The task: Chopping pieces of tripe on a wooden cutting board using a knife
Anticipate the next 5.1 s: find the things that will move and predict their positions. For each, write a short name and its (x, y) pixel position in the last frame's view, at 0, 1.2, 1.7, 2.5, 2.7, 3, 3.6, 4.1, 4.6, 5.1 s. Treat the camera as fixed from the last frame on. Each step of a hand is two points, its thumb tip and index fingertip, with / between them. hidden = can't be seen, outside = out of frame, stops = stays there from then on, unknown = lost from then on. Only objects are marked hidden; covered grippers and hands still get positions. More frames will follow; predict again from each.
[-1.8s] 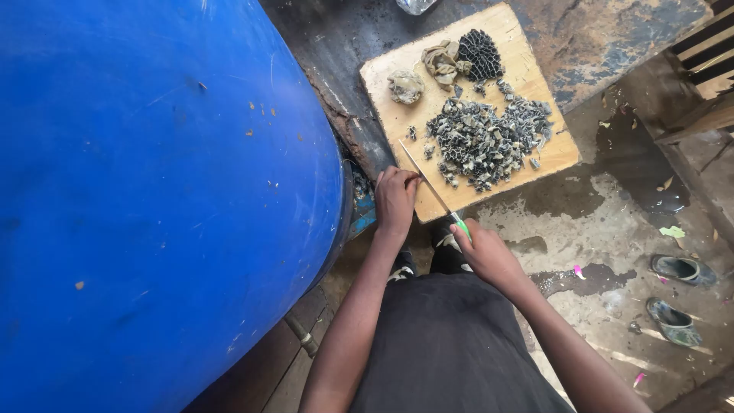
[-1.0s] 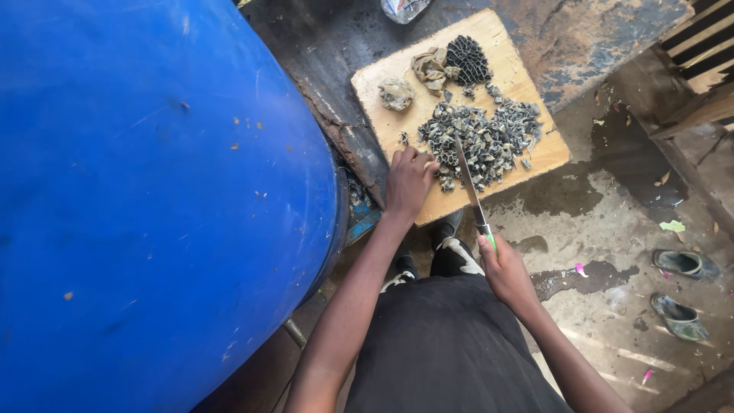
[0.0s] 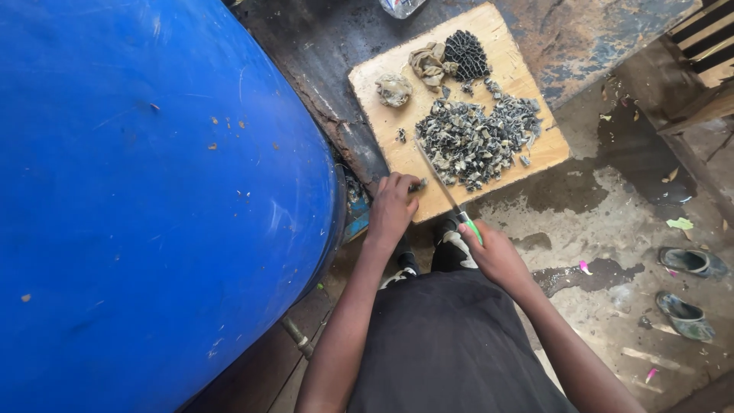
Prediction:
green-handled knife: (452, 200) (431, 199) (449, 208) (450, 210) (430, 197) (436, 209) (430, 198) (440, 214) (479, 211) (471, 223)
left hand: (416, 200)/(417, 185) (416, 188)/(414, 184) (413, 189)/(415, 182) (411, 189)/(408, 180) (413, 188)/(410, 182) (409, 186)/(408, 182) (408, 182)/(408, 179) (404, 178)/(403, 175) (437, 166)/(443, 158) (434, 169)/(433, 154)
right hand: (459, 227)/(466, 243) (442, 226)/(451, 242) (463, 239)/(471, 253) (463, 245)/(472, 256) (443, 229)/(451, 241) (451, 242)/(462, 252) (444, 229)/(453, 245) (458, 247)/(466, 256) (487, 252)/(486, 276) (479, 257)/(480, 277)

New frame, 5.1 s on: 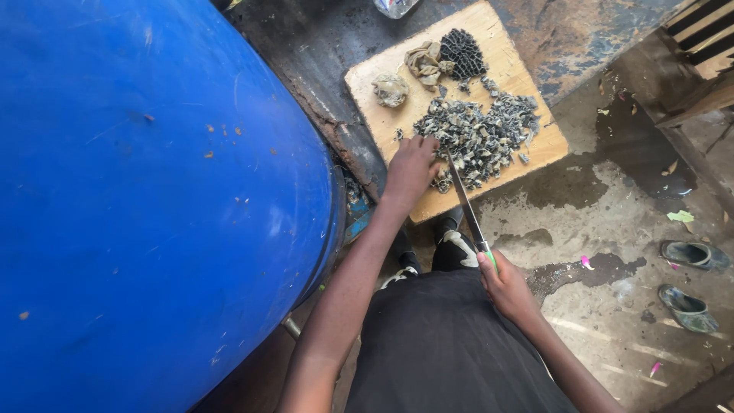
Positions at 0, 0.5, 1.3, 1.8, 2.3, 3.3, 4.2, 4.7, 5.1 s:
green-handled knife: (474, 221) (449, 216) (461, 198) (452, 206) (439, 195) (444, 212) (434, 189) (432, 186) (450, 216)
dark tripe strip: hidden (407, 134) (430, 184) (415, 175) (423, 176) (420, 180) (415, 177) stops
left hand: (436, 167)/(434, 152) (410, 135)/(401, 124) (442, 194)/(434, 170) (423, 183)/(416, 170) (423, 184)/(422, 179) (418, 185)/(419, 182) (421, 181)/(415, 173) (419, 181)/(419, 179) (414, 180)/(415, 179)
right hand: (482, 255)/(484, 275) (465, 251)/(468, 269) (470, 226)/(475, 244) (463, 238)/(467, 252) (453, 224)/(462, 241) (458, 243)/(466, 258) (451, 220)/(456, 240) (445, 211)/(452, 229) (466, 249)/(476, 262)

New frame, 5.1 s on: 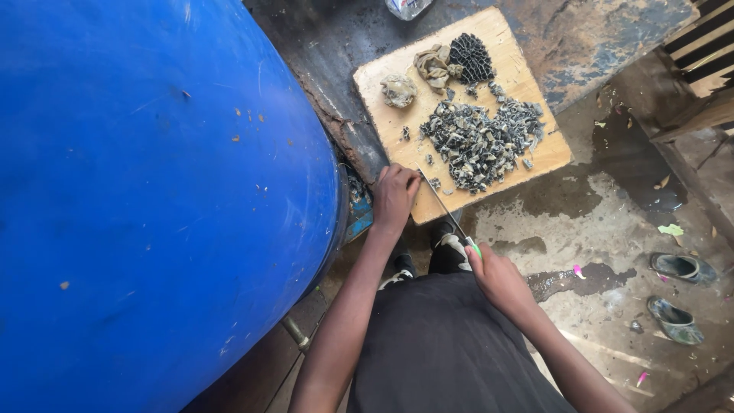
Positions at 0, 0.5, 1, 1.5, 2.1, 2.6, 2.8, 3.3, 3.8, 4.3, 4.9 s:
green-handled knife: (452, 218) (440, 189) (451, 200) (434, 195) (461, 198) (505, 198) (493, 213) (471, 218) (480, 215) (482, 193) (460, 183)
small pale tripe piece: hidden hidden hidden hidden hidden hidden hidden hidden hidden (429, 155) (420, 184)
left hand: (417, 181)/(417, 180) (425, 185)/(426, 183) (423, 182)/(421, 171) (419, 177)/(415, 172) (418, 170)/(424, 160) (454, 161)/(454, 158) (440, 144)/(440, 139) (412, 151)/(419, 137) (453, 148)/(458, 131) (430, 161)/(431, 150) (422, 190)/(420, 176)
right hand: (467, 250)/(476, 264) (454, 219)/(463, 236) (466, 234)/(469, 252) (450, 223)/(457, 242) (471, 230)/(470, 248) (511, 239)/(498, 258) (504, 249)/(495, 268) (485, 246)/(482, 261) (488, 241)/(491, 248) (487, 211)/(490, 221) (473, 211)/(473, 227)

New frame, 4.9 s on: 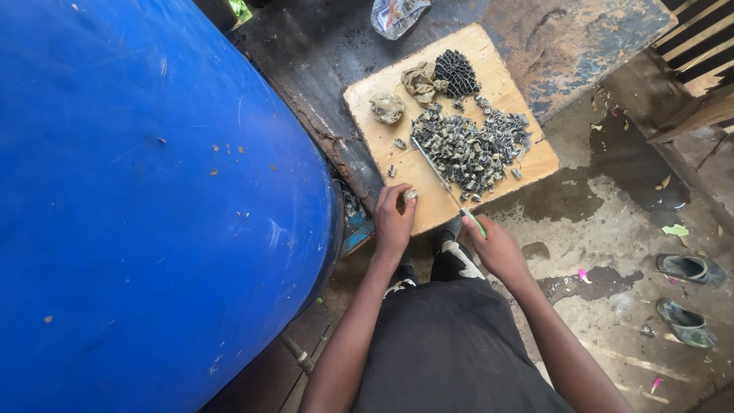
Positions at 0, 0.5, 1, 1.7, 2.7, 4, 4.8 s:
green-handled knife: (451, 193) (443, 210) (460, 208) (451, 211) (453, 238) (444, 233) (453, 224)
left hand: (414, 201)/(411, 188) (405, 193)/(396, 176) (427, 188)/(421, 178) (422, 202)/(420, 193) (411, 193)/(402, 192) (410, 192)/(408, 190) (403, 180)/(401, 170)
right hand: (465, 220)/(466, 235) (455, 237)/(455, 250) (474, 241)/(466, 257) (468, 239)/(464, 259) (469, 271)/(475, 283) (458, 263)/(464, 283) (468, 250)/(467, 269)

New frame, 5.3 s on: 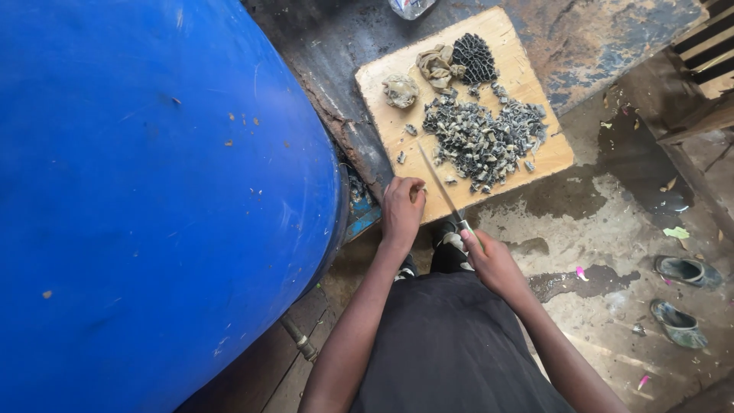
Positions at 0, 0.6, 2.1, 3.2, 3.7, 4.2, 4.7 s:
green-handled knife: (448, 200) (444, 207) (463, 206) (459, 210) (465, 213) (474, 205) (451, 206)
small grey tripe piece: (419, 188) (417, 181) (418, 167) (434, 174) (433, 161) hidden hidden
left hand: (421, 193)/(423, 185) (413, 178)/(412, 178) (418, 169)/(416, 169) (436, 179)/(434, 176) (428, 165)/(425, 164) (437, 153)/(437, 151) (425, 192)/(424, 189)
right hand: (465, 231)/(465, 252) (460, 237)/(459, 257) (479, 243)/(474, 265) (470, 238)/(472, 260) (477, 244)/(478, 263) (486, 237)/(480, 259) (466, 235)/(466, 257)

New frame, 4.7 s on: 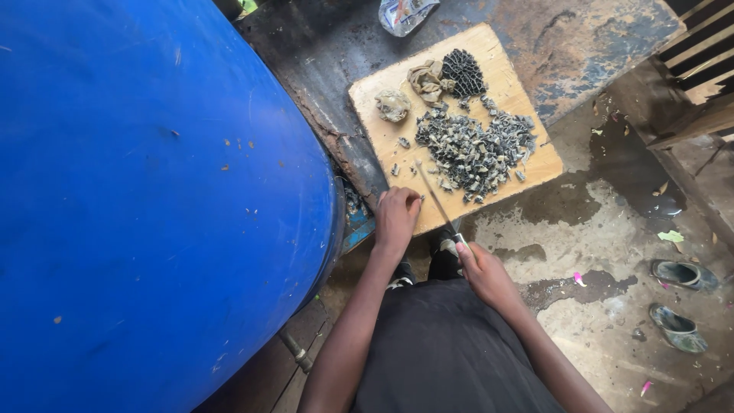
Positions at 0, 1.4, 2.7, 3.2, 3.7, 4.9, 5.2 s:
green-handled knife: (445, 216) (436, 211) (438, 212) (456, 202) (459, 208) (448, 217) (488, 200)
small dark tripe scrap: hidden (406, 134) (406, 134) (406, 134) hidden (410, 174) hidden
left hand: (419, 203)/(418, 200) (416, 191)/(413, 189) (416, 188)/(415, 186) (421, 182)/(420, 183) (411, 142)/(411, 136) (410, 178)/(406, 177) (432, 158)/(432, 153)
right hand: (460, 244)/(461, 266) (455, 238)/(454, 261) (449, 240)/(454, 258) (470, 237)/(472, 256) (472, 241)/(471, 260) (463, 248)/(467, 267) (492, 226)/(488, 244)

